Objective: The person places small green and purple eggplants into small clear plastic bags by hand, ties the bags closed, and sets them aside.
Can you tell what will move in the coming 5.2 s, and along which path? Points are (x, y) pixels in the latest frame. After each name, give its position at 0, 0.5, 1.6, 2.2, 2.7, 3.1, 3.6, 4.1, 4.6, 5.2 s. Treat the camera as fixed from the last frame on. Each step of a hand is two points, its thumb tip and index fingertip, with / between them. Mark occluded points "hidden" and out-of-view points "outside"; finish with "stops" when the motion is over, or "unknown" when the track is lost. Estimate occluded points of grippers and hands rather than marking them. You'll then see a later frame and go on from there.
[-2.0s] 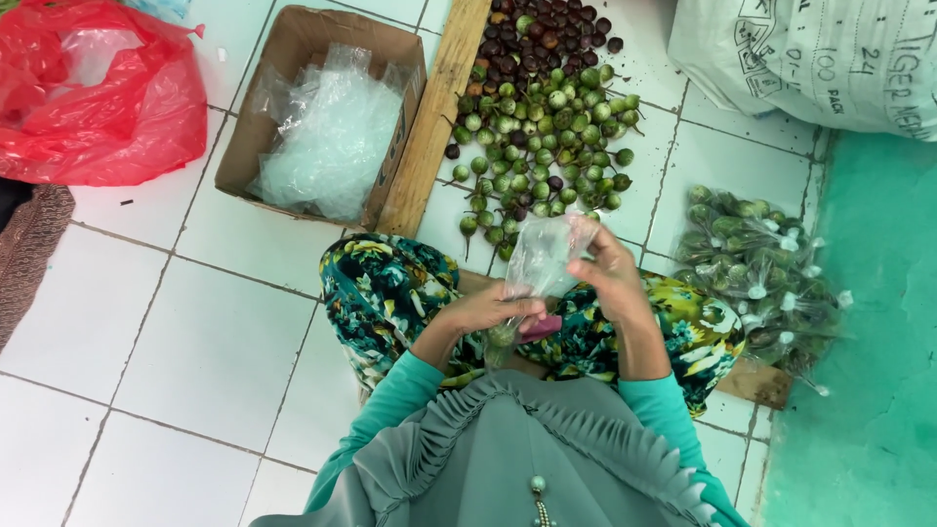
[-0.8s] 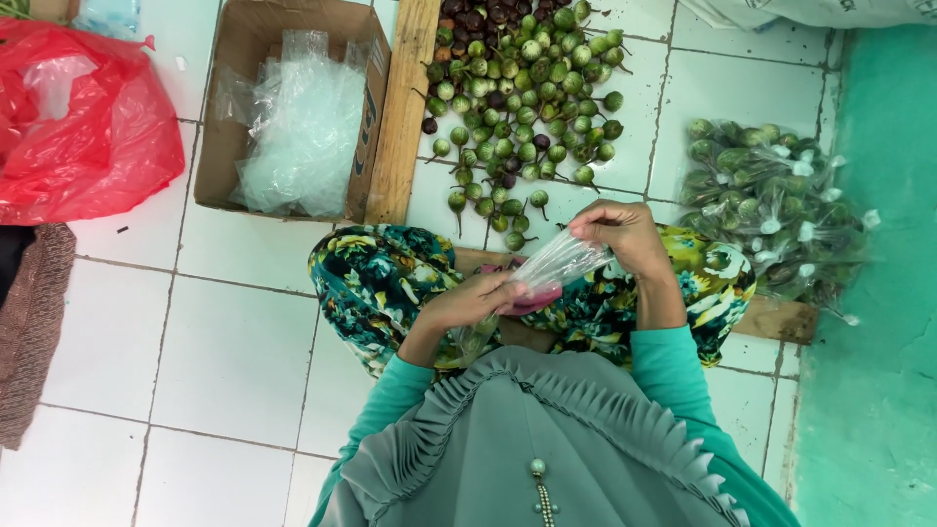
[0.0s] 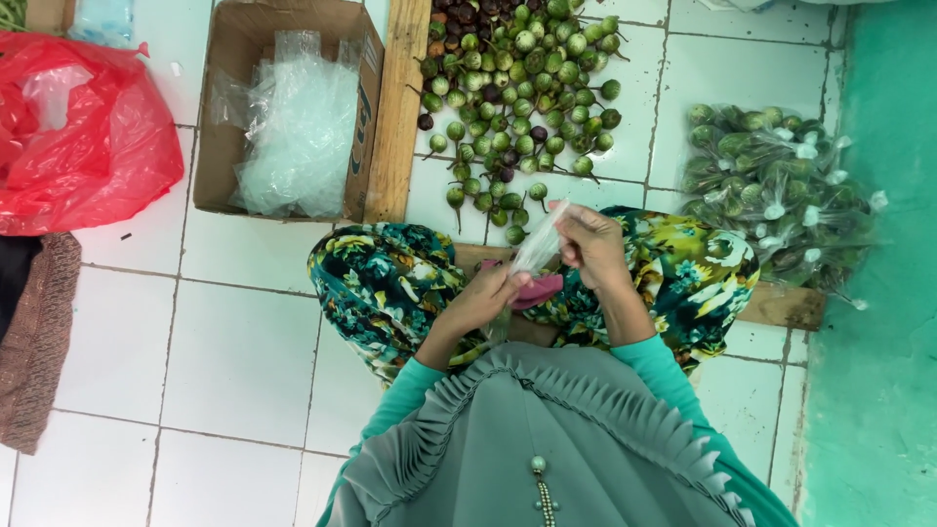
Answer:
left hand: (528, 272)/(520, 296) (527, 272)/(530, 300) (527, 265)/(524, 309) (530, 271)/(522, 304) (515, 274)/(527, 296) (518, 280)/(535, 282) (524, 282)/(535, 297) (516, 268)/(522, 286) (520, 260)/(513, 286) (501, 243)/(511, 222)
right hand: (556, 221)/(554, 206) (531, 257)/(525, 246) (561, 223)/(557, 217) (538, 233)/(549, 245) (566, 245)/(557, 225) (537, 241)/(540, 246) (557, 224)/(556, 223) (560, 230)/(547, 209) (538, 282)/(525, 276) (514, 239)/(511, 240)

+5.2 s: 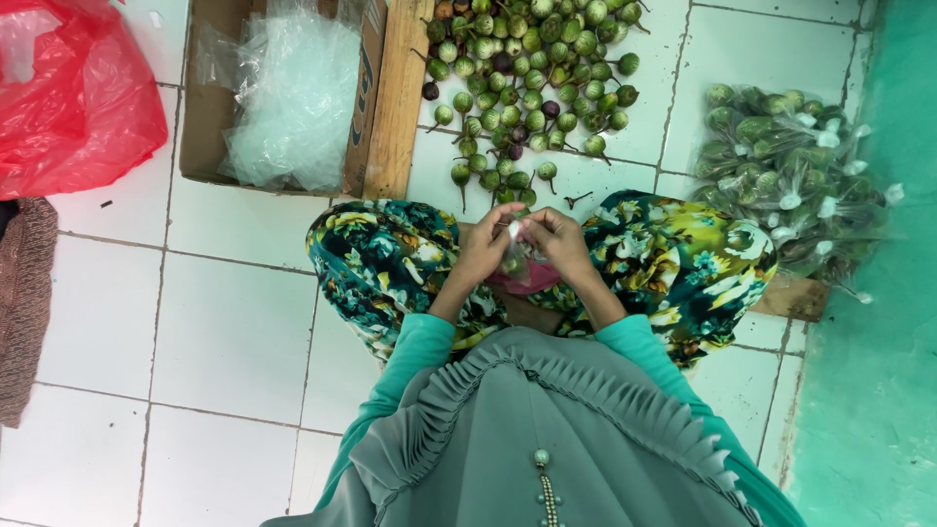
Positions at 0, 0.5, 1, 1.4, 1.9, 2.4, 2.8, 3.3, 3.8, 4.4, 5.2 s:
clear plastic bag of eggplants: (515, 252) (514, 255) (504, 260) (508, 261) (533, 247) (789, 177) (919, 181) (842, 190) hidden hidden hidden
pink cloth: (527, 278) (527, 278) (527, 278) (527, 278) (527, 278) (527, 278) (527, 278) (527, 278) (527, 278) (483, 304) (379, 317)
left hand: (511, 225)/(522, 203) (515, 236)/(506, 232) (507, 240)/(500, 252) (512, 250)/(512, 249) (520, 244)/(533, 214) (768, 216)/(828, 173) (855, 225)/(891, 195) (809, 231)/(823, 215) (554, 219)/(552, 226) (498, 260)/(500, 262) (337, 170)/(309, 161)
right hand: (524, 221)/(521, 222) (519, 232)/(513, 230) (509, 250)/(516, 219) (508, 244)/(506, 227) (533, 221)/(531, 210) (827, 170)/(822, 151) outside (832, 211)/(828, 185) (613, 213)/(604, 194) (520, 270)/(519, 263) (497, 273)/(486, 255)

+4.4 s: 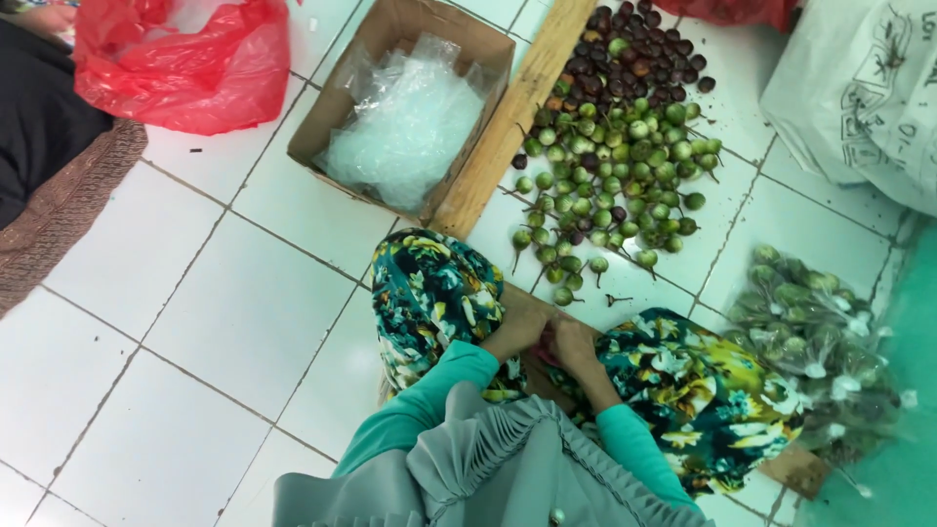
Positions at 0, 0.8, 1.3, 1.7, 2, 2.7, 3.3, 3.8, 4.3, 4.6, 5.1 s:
pink cloth: (546, 348) (536, 338) (535, 332) (536, 333) (534, 334) (537, 335) (544, 345) (600, 324) (662, 308) (597, 313) (660, 318)
small clear plastic bag: hidden hidden hidden (485, 97) (535, 217) (504, 219) stops
small green eggplant: hidden hidden hidden hidden hidden hidden hidden (556, 278) (566, 267) (569, 313) (571, 305)
left hand: (535, 320)/(535, 322) (421, 187)/(399, 171) (429, 174)/(422, 165) (461, 178)/(470, 153) (471, 246)/(478, 236) (555, 279)/(568, 271) (577, 272)/(598, 259) (589, 308)/(589, 264) (573, 264)/(582, 248) (588, 308)/(589, 303) (584, 299)/(578, 294)
right hand: (553, 336)/(552, 330) (538, 330)/(531, 310) (542, 340)/(535, 324) (542, 343)/(536, 327) (539, 348)/(536, 328) (543, 349)/(541, 332) (539, 352)/(541, 340) (597, 329)/(602, 299) (685, 302)/(687, 293) (583, 312)/(599, 307) (706, 308)/(686, 302)

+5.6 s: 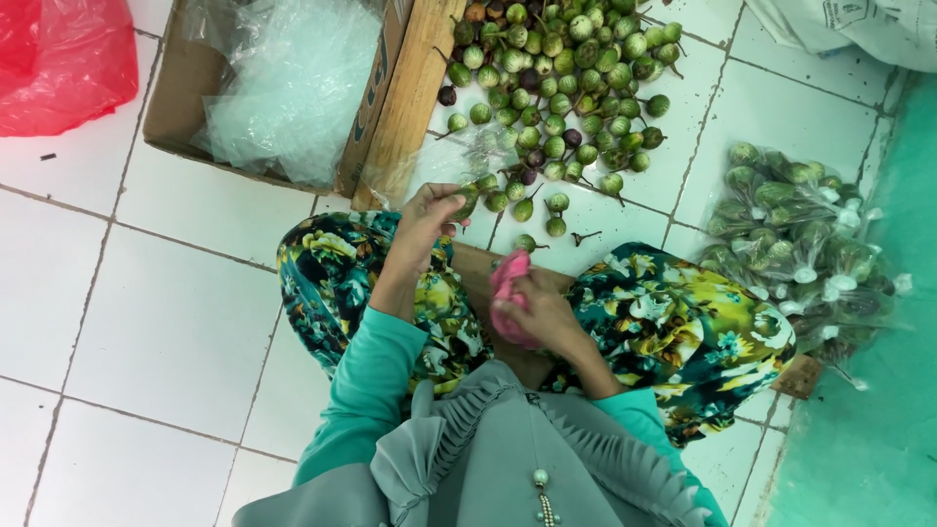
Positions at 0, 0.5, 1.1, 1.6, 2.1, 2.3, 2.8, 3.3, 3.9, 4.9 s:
pink cloth: (512, 296) (501, 301) (501, 301) (501, 301) (501, 301) (501, 301) (488, 301) (542, 320) (566, 232) (570, 245)
small clear plastic bag: (436, 165) (436, 165) (429, 157) (463, 182) (500, 200) (477, 196) (388, 153) (451, 218) stops
small green eggplant: (461, 202) (525, 241) (531, 231) (535, 192) (507, 197) (487, 204) (453, 195) (421, 186) stops
small green eggplant: (524, 244) (524, 244) (524, 244) (524, 244) (524, 244) (524, 244) (524, 244) (526, 240) (533, 238) (547, 243)
left hand: (464, 197)/(460, 192) (552, 237)/(535, 231) (503, 134)/(484, 131) (508, 188)/(505, 184) (507, 200)/(507, 194) (473, 175)/(473, 170) (350, 121)/(336, 105) (529, 250)/(537, 247) (549, 220)/(553, 218) (560, 239)/(554, 229)
right hand: (490, 300)/(507, 286) (549, 245)/(550, 226) (571, 234)/(557, 222) (579, 211)/(572, 191) (520, 199)/(520, 187) (487, 174)/(483, 163) (474, 295)/(467, 269) (535, 324)/(515, 309) (554, 240)/(566, 205) (572, 223)/(574, 229)

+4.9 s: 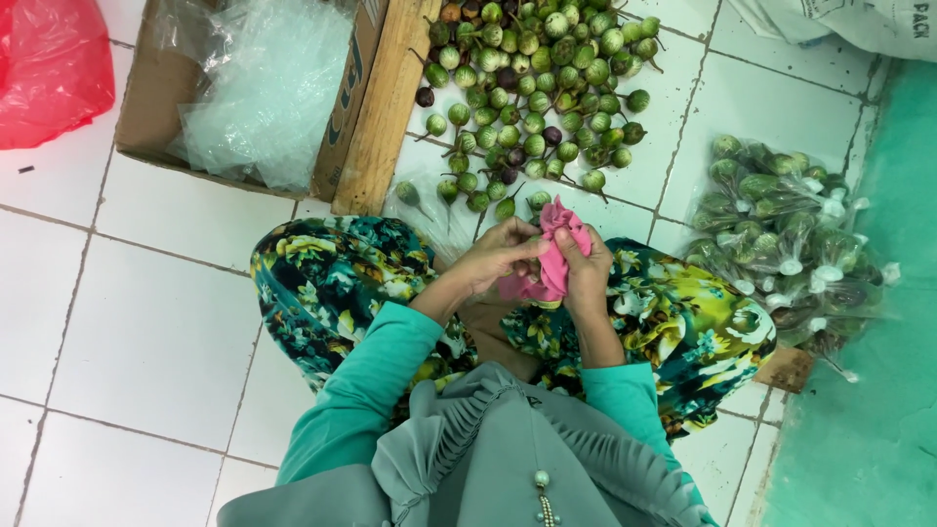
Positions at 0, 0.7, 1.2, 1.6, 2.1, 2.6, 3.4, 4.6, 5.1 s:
pink cloth: (555, 252) (552, 276) (503, 300) (503, 300) (503, 300) (503, 300) (501, 305) (516, 249) (530, 255)
small clear plastic bag: (436, 222) (436, 222) (436, 222) (429, 231) (456, 221) (421, 187) (375, 144) stops
small green eggplant: (533, 249) (485, 226) (498, 271) (509, 249) (487, 249) hidden hidden hidden hidden
left hand: (545, 246)/(540, 235) (487, 211)/(486, 210) (501, 257)/(496, 251) (481, 301)/(474, 250) (454, 225)/(469, 198) (409, 175)/(422, 140) (460, 221)/(467, 216) (514, 238)/(523, 231) (513, 243)/(520, 207)
right hand: (556, 229)/(559, 235) (586, 221)/(559, 243) (509, 266)/(507, 253) (521, 259)/(520, 249) (514, 260)/(496, 262) (443, 201)/(413, 162) (489, 320)/(488, 292) (508, 257)/(524, 225) (518, 250)/(527, 234)

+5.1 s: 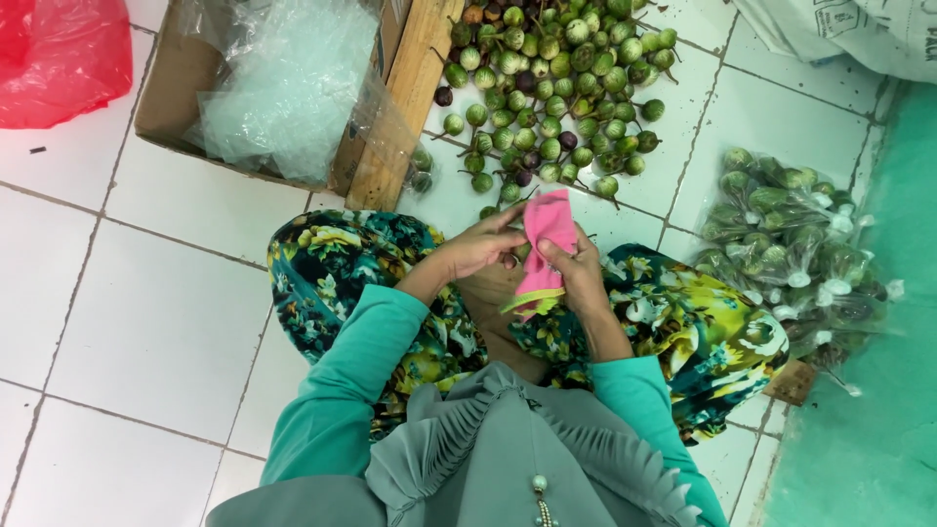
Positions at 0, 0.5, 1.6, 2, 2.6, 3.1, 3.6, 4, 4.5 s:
pink cloth: (545, 249) (573, 250) (493, 283) stops
small clear plastic bag: (392, 135) (392, 135) (391, 137) (425, 137) (433, 158) (431, 173) (444, 157) (451, 145) (477, 175)
small green eggplant: (518, 246) (503, 243) (495, 253) (503, 191) (433, 140) hidden hidden hidden hidden
left hand: (528, 237)/(535, 202) (517, 244)/(522, 197) (355, 101)/(328, 75) (428, 148)/(428, 146) (422, 168)/(421, 170) (395, 155)/(402, 155) (382, 155)/(369, 108) (470, 198)/(430, 128) (487, 202)/(498, 201)
right hand: (533, 243)/(542, 228) (583, 226)/(579, 224) (521, 250)/(513, 254) (538, 186)/(528, 200) (429, 125)/(447, 128) (430, 178)/(445, 153) (448, 164)/(454, 160) (427, 163)/(440, 160) (441, 154)/(467, 145)

